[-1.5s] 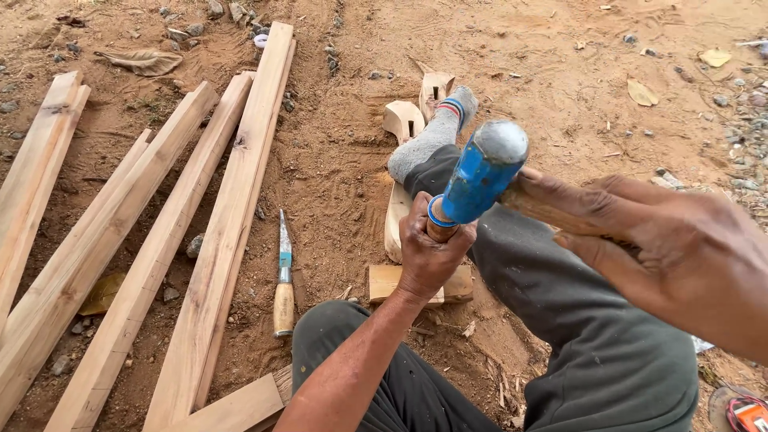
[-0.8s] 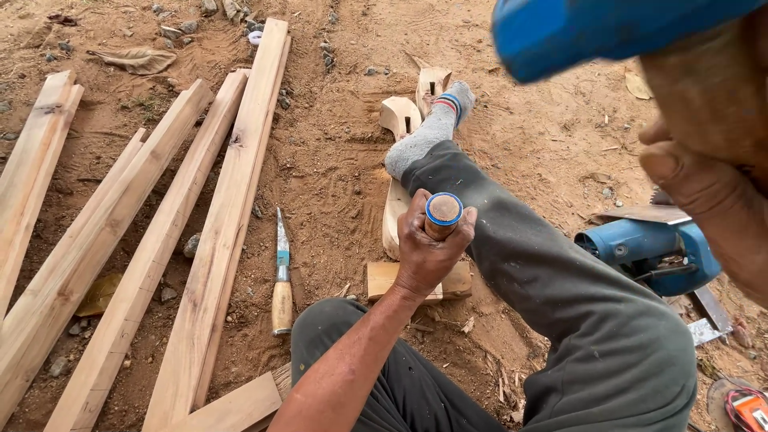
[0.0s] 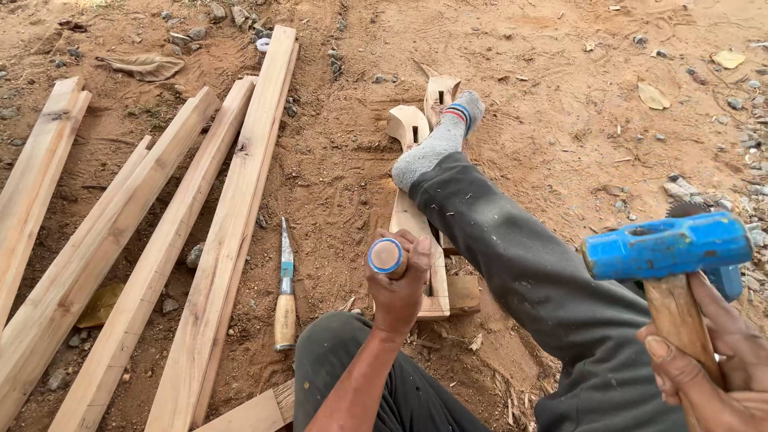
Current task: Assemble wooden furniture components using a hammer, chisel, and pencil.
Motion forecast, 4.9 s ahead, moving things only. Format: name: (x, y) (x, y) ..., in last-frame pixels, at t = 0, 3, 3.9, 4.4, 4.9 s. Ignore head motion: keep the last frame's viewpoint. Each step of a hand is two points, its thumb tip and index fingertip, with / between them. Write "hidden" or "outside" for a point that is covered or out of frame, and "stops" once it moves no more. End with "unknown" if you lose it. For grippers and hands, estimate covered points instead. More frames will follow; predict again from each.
blue-headed hammer with wooden handle: (674, 294) hidden (437, 170) hidden hidden
wide chisel with brown handle and blue ring: (391, 263) (369, 244) (392, 221) (371, 221) (379, 216)
left hand: (427, 240)/(416, 251) (403, 214)/(385, 224) (420, 199)/(396, 204) (404, 196)/(392, 208) (411, 200)/(399, 201)

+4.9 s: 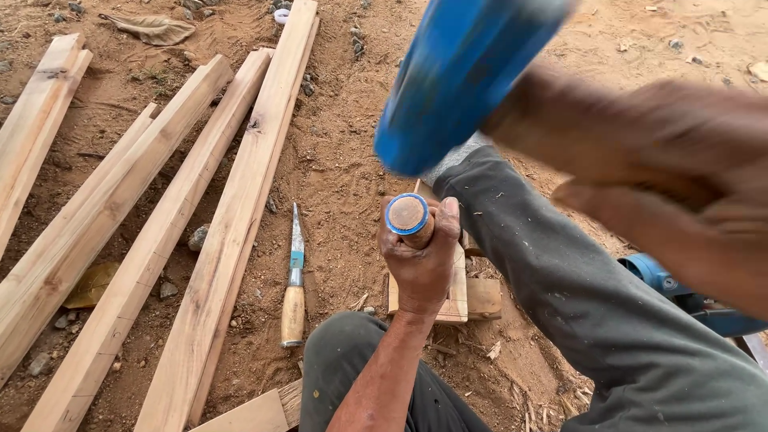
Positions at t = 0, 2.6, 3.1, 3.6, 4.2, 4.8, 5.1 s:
blue-headed hammer with wooden handle: hidden hidden hidden (642, 115) (603, 162) (632, 184) (645, 193)
wide chisel with brown handle and blue ring: (414, 228) (452, 225) (419, 221) (442, 214) (482, 222) (489, 214) (478, 241)
left hand: (451, 214)/(438, 214) (487, 219)/(468, 214) (458, 210)/(450, 219) (485, 210)/(466, 208) (517, 213)/(488, 213) (525, 208)/(498, 210) (514, 229)/(492, 231)

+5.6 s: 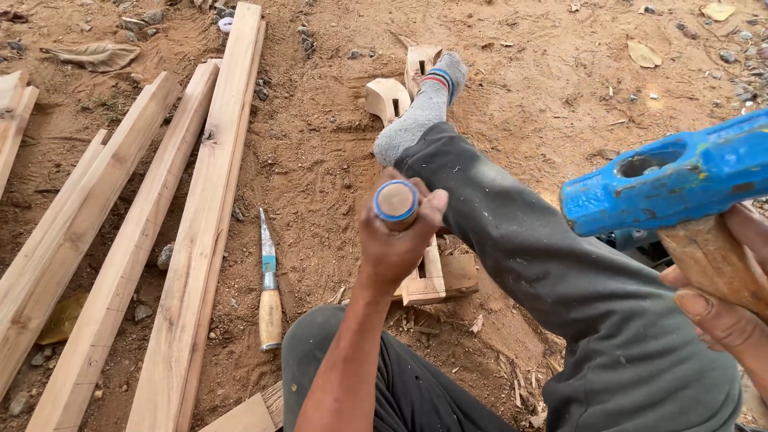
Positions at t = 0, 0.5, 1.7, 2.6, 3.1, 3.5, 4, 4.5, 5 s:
blue-headed hammer with wooden handle: (662, 168) outside (677, 258) (565, 265) (509, 195) (625, 201) (638, 297) (589, 304) (603, 302)
wide chisel with brown handle and blue ring: (398, 212) (441, 230) (458, 241) (433, 216) (423, 204) (448, 209) (348, 184) (454, 210) (428, 233)
left hand: (451, 207)/(431, 216) (479, 213)/(452, 218) (494, 228)/(468, 213) (496, 239)/(460, 222) (456, 196)/(432, 179) (485, 206)/(476, 192) (330, 137)/(332, 157) (497, 198)/(476, 197) (469, 210)/(447, 217)

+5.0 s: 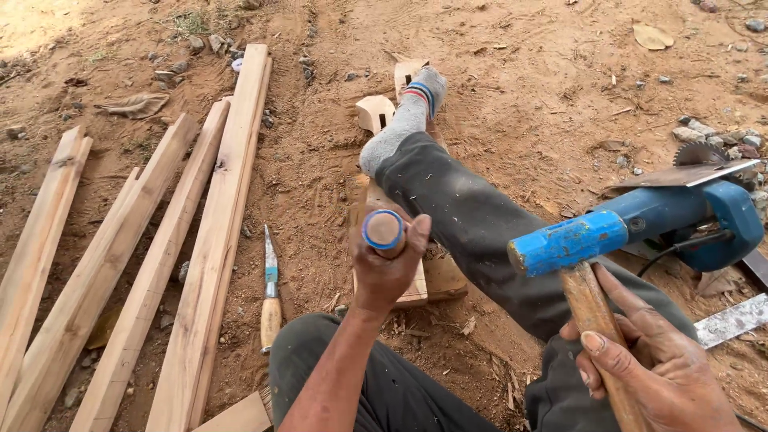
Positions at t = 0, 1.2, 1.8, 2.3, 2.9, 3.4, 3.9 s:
blue-headed hammer with wooden handle: (583, 292) (584, 285) (570, 288) (570, 284) (562, 287) (556, 286) (552, 290)
wide chisel with brown handle and blue ring: (386, 240) (358, 217) (353, 226) (350, 234) (373, 224) (355, 218) (358, 233)
left hand: (422, 215)/(403, 224) (388, 197)/(381, 206) (386, 201)/(380, 225) (385, 212)/(376, 221) (407, 206)/(391, 208) (386, 195)/(378, 207) (380, 211)/(369, 213)
right hand: (595, 338)/(602, 279) (598, 329)/(603, 268) (580, 326)/(591, 275) (585, 323)/(590, 272) (575, 325)/(584, 274) (569, 328)/(580, 277) (564, 331)/(574, 278)

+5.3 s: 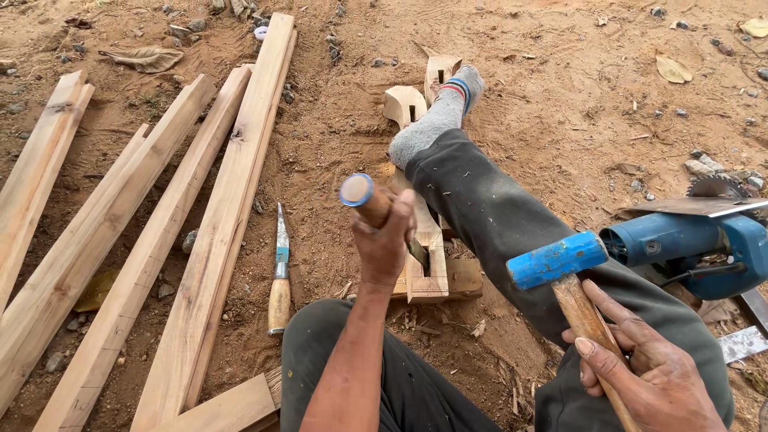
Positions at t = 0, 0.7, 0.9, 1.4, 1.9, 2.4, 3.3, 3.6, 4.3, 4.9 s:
blue-headed hammer with wooden handle: (574, 302) (570, 301) (567, 300) (569, 302) (608, 190) (567, 180) (555, 172) (555, 172) (555, 172) (563, 173)
wide chisel with brown handle and blue ring: (386, 220) (382, 224) (461, 229) (372, 231) (303, 188) (217, 310) (254, 300) stops
pale curved wooden furniture leg with mortises: (410, 192) (410, 192) (410, 192) (410, 192) (410, 192) (410, 192) (400, 190) (407, 186) (397, 146) (372, 145)
left hand: (403, 200)/(396, 200) (405, 200)/(400, 210) (491, 212)/(476, 210) (390, 202)/(384, 210) (342, 176)/(303, 180) (274, 277)/(249, 263) (395, 227)/(378, 224) (387, 214)/(376, 223) (397, 189)/(417, 189) (349, 191)/(386, 187)
right hand: (588, 348)/(595, 297) (585, 347)/(592, 296) (578, 348)/(590, 296) (580, 341)/(587, 292) (620, 196)/(605, 185) (565, 198)/(569, 167) (403, 288)/(456, 252) (408, 291)/(441, 270) (447, 175)/(423, 212) (567, 202)/(577, 195)

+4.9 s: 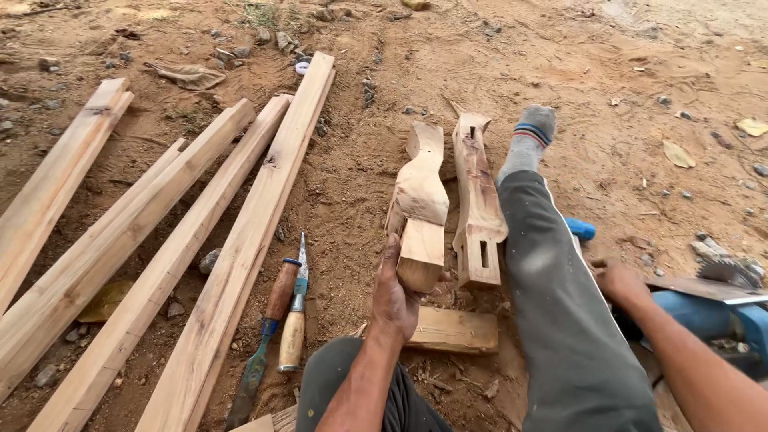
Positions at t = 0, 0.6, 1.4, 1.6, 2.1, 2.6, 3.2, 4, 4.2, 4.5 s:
blue-headed hammer with wooden handle: (582, 238) (613, 224) (516, 221) (498, 243) (626, 227) (606, 269) (637, 283) stops
pale curved wooden furniture leg with mortises: (420, 196) (420, 198) (431, 199) (428, 195) (425, 199) (423, 200) (423, 217) (418, 230) (419, 227) (425, 228)
left hand: (391, 238)/(423, 237) (385, 238)/(420, 236) (412, 241)/(443, 237) (421, 243)/(442, 237) (414, 244)/(422, 242) (413, 245)/(404, 255) (421, 267)/(447, 279) (419, 276)/(395, 261) (418, 275)/(395, 260) (418, 250)/(377, 262)
right hand: (585, 267)/(593, 260) (607, 240)/(615, 231) (517, 259)/(518, 212) (506, 274)/(498, 217) (602, 234)/(621, 196) (603, 282)/(613, 266) (442, 297)/(473, 278) (433, 352)/(456, 316) (436, 346)/(456, 320) (441, 332)/(462, 308)

